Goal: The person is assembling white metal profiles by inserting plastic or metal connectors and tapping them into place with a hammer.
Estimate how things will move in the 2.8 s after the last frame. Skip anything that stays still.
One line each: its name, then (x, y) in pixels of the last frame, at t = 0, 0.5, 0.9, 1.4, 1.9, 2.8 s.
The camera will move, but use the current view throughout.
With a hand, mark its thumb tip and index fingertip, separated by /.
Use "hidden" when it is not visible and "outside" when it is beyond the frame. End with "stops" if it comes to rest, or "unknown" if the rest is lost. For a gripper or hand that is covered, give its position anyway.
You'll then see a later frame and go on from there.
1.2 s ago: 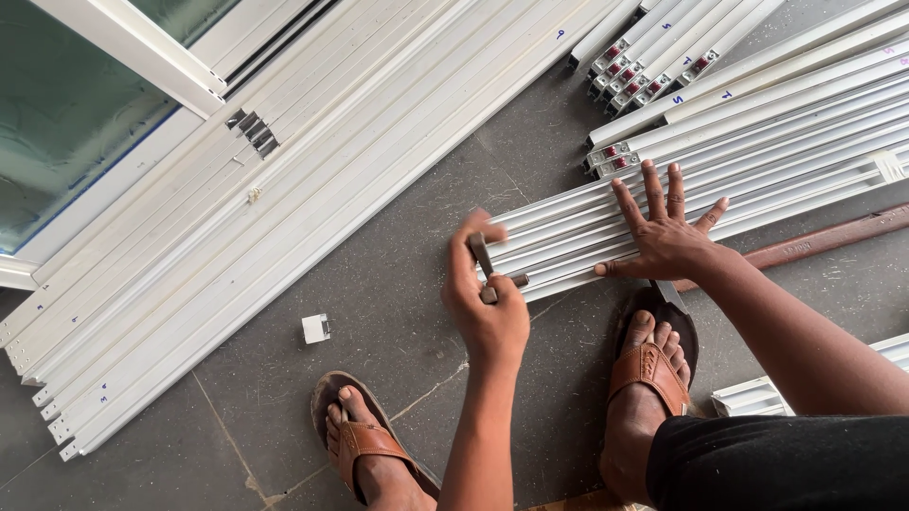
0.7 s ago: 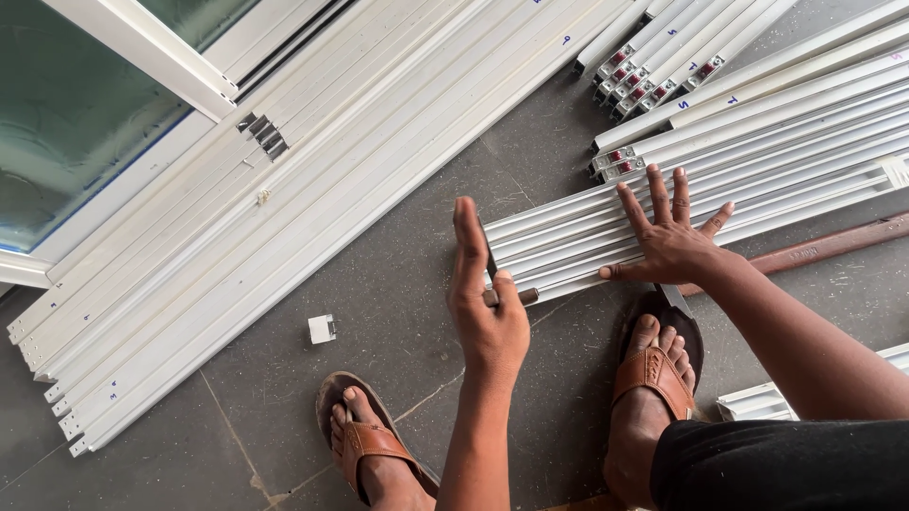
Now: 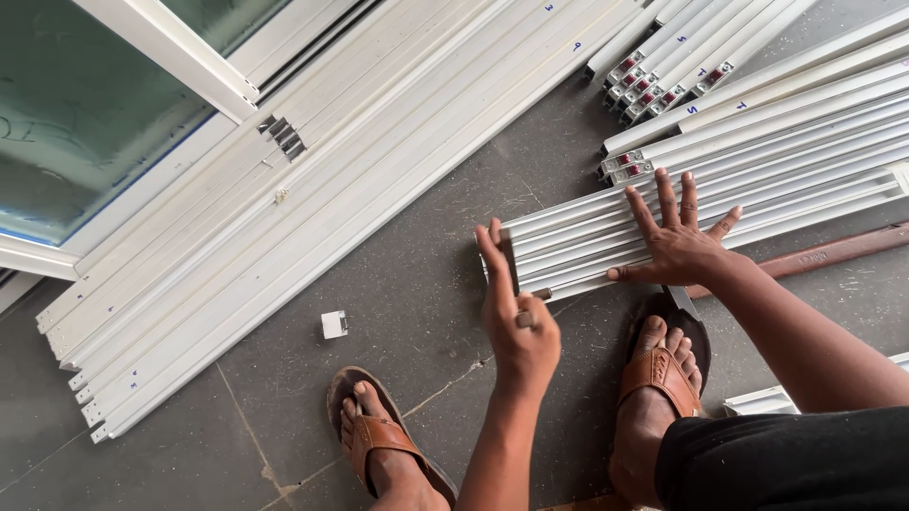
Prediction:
dark metal hammer-like tool: (514, 278) (518, 295) (474, 276) (237, 447) stops
left hand: (514, 288)/(477, 235) (516, 306)/(530, 281) (463, 285)/(413, 224) (281, 373)/(274, 332) (650, 272)/(648, 269) (563, 283)/(532, 257)

